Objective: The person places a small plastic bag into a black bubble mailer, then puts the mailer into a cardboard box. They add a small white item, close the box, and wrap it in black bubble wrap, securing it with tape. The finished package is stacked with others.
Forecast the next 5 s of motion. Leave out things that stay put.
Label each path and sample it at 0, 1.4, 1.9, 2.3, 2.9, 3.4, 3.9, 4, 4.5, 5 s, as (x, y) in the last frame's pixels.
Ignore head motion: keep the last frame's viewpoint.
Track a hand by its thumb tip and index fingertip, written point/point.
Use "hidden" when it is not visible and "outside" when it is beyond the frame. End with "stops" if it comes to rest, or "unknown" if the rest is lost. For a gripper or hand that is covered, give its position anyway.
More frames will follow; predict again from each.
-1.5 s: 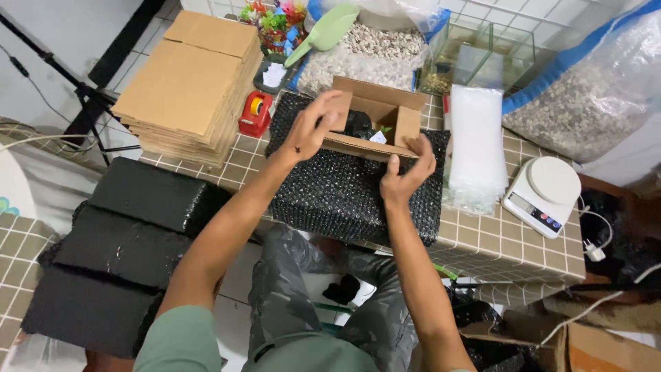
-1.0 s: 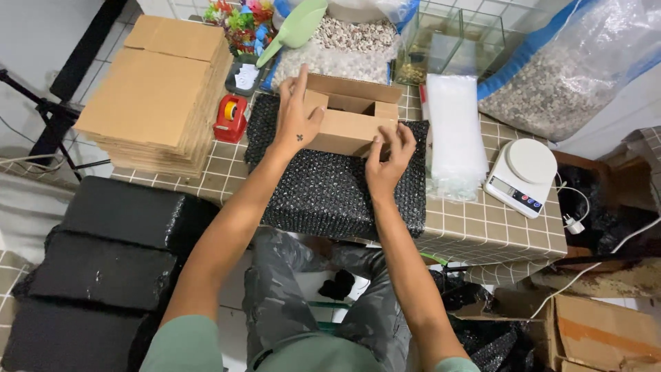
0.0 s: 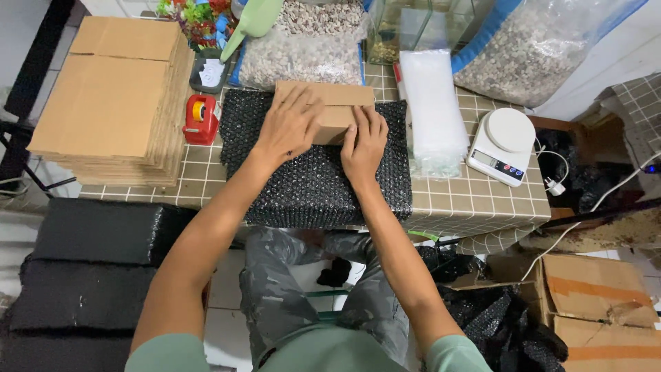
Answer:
small cardboard box: (324, 112) (313, 112) stops
left hand: (319, 118)/(321, 103) (191, 106)/(200, 117) (189, 120)/(198, 130) (194, 123)/(201, 128) (191, 121)/(197, 124) (195, 125)/(206, 129) (202, 143)/(202, 140) (196, 141)/(200, 137) (252, 93)/(268, 69) (255, 98)/(275, 77)
right hand: (353, 124)/(354, 107) (331, 107)/(340, 84) (331, 109)/(341, 87) (331, 108)/(342, 84) (332, 107)/(342, 85) (332, 106)/(341, 83) stops

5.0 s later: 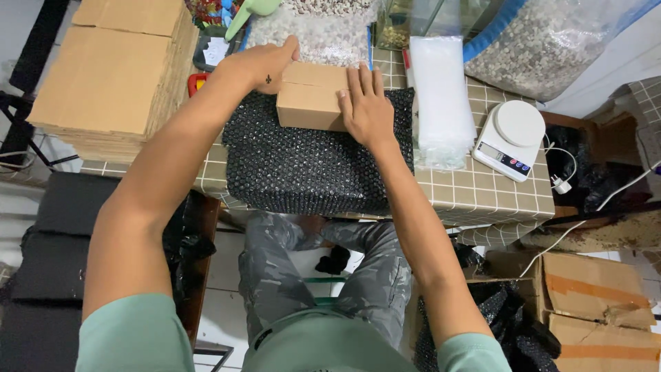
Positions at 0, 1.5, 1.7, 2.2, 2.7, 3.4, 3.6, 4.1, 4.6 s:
small cardboard box: (323, 96) (325, 97) (325, 97) (323, 98) (325, 99) (327, 98) (328, 100) (334, 101) (335, 104)
left hand: (268, 79)/(289, 57) (279, 78)/(278, 96) (276, 81)/(280, 93) (280, 80)/(283, 94) (281, 82)/(277, 83) (293, 103)/(283, 79) (294, 105)/(282, 81) (286, 107)/(281, 83) (278, 91)/(269, 74)
right hand: (341, 91)/(352, 67) (342, 94)/(353, 68) (342, 93)/(353, 68) (342, 93)/(353, 68) (341, 94)/(353, 70) (356, 94)/(360, 71) (355, 95)/(359, 72) (387, 84)/(386, 59) (411, 91)/(407, 81)

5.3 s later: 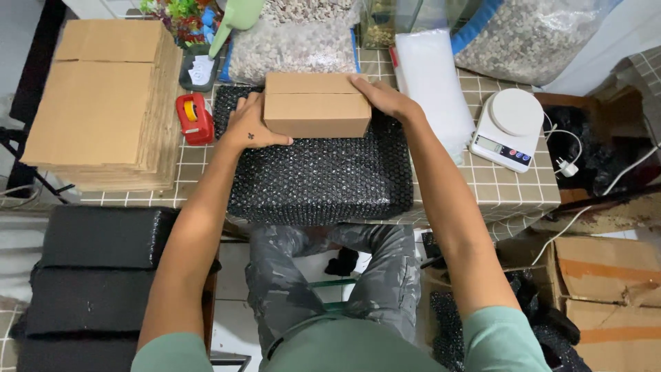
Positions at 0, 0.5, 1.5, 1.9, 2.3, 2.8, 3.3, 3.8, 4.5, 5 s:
small cardboard box: (317, 104) (316, 100) (322, 104) (325, 119) (325, 135) (328, 139) (331, 127) (331, 136) (332, 172) (319, 175)
black bubble wrap sheet: (318, 158) (319, 155) (324, 154) (327, 163) (326, 175) (330, 175) (330, 166) (329, 167) (319, 153) (316, 160)
left hand: (289, 144)/(272, 90) (288, 140)/(271, 86) (277, 144)/(268, 82) (292, 97)/(280, 58) (321, 169)/(315, 91) (311, 162)/(313, 110) (308, 147)/(317, 93) (312, 125)/(319, 108) (308, 172)/(318, 158) (315, 192)/(312, 166)
right hand: (345, 77)/(362, 92) (347, 70)/(358, 89) (348, 101)/(371, 91) (350, 122)/(374, 89) (352, 148)/(377, 104) (349, 170)/(344, 98) (356, 151)/(345, 96) (345, 131)/(347, 104) (343, 176)/(341, 155) (315, 170)/(308, 124)

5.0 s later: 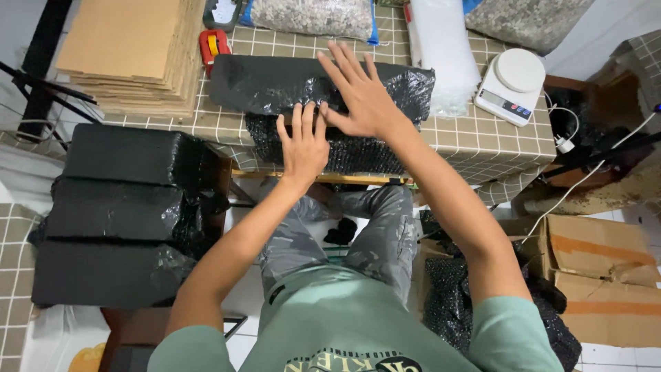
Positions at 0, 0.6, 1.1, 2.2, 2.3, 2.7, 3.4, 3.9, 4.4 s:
small cardboard box: (326, 113) (310, 115) (309, 114) hidden hidden (316, 110) (332, 108) (337, 113) (363, 117)
black bubble wrap sheet: (323, 100) (324, 99) (320, 110) (324, 100) (322, 98) (320, 90) (328, 88) stops
left hand: (320, 133)/(319, 104) (322, 165)/(329, 160) (325, 186)/(328, 187) (327, 115)/(341, 121) (324, 120)/(337, 120) (276, 144)/(215, 100) (252, 77)/(260, 78) (344, 136)/(349, 81) (328, 103)/(324, 103)
right hand: (322, 106)/(320, 55) (320, 104)/(315, 64) (329, 125)/(311, 65) (345, 149)/(354, 121) (350, 144)/(353, 124) (356, 147)/(355, 139) (353, 141)/(351, 135) (359, 133)/(360, 140) (361, 160)/(373, 132)

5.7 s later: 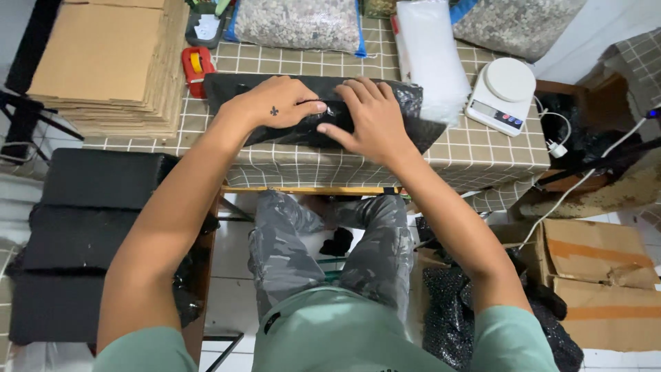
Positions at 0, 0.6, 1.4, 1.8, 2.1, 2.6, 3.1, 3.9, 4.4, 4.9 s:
left hand: (319, 107)/(300, 116) (308, 67)/(280, 63) (316, 79)/(294, 92) (315, 75)/(290, 89) (313, 70)/(292, 75) (301, 76)/(270, 99) (296, 71)/(269, 92) (311, 85)/(310, 86) (279, 76)/(294, 69) (195, 99)/(202, 95)
right hand: (318, 127)/(339, 90) (323, 95)/(349, 97) (377, 86)/(403, 96) (355, 81)/(369, 79) (330, 79)/(352, 95) (330, 84)/(350, 98) (333, 82)/(352, 95) (336, 79)/(332, 71) (324, 101)/(325, 79) (323, 99)/(325, 77)

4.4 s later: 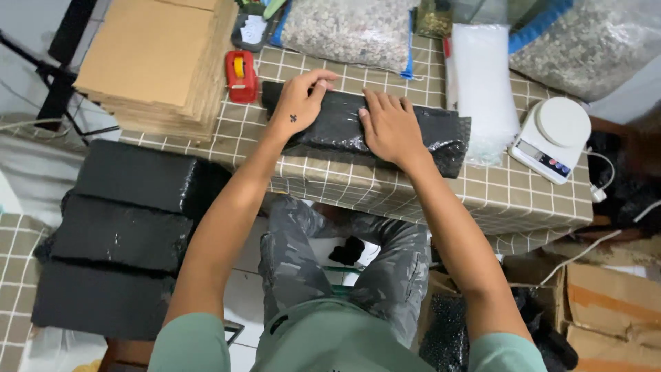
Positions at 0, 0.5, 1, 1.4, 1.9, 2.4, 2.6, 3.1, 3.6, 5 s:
left hand: (322, 83)/(338, 78) (236, 94)/(242, 91) (239, 78)/(248, 92) (240, 78)/(233, 82) (235, 81)/(234, 85) (236, 88)/(237, 91) (243, 100)/(250, 96) (333, 100)/(344, 98) (347, 111)/(353, 109) (355, 117)/(351, 97)
right hand: (362, 112)/(366, 91) (362, 111)/(367, 89) (363, 111)/(368, 88) (361, 112)/(365, 92) (361, 112)/(366, 93) (360, 113)/(364, 92) (359, 113)/(363, 93) (363, 114)/(361, 94) (376, 109)/(371, 98) (368, 109)/(370, 109)

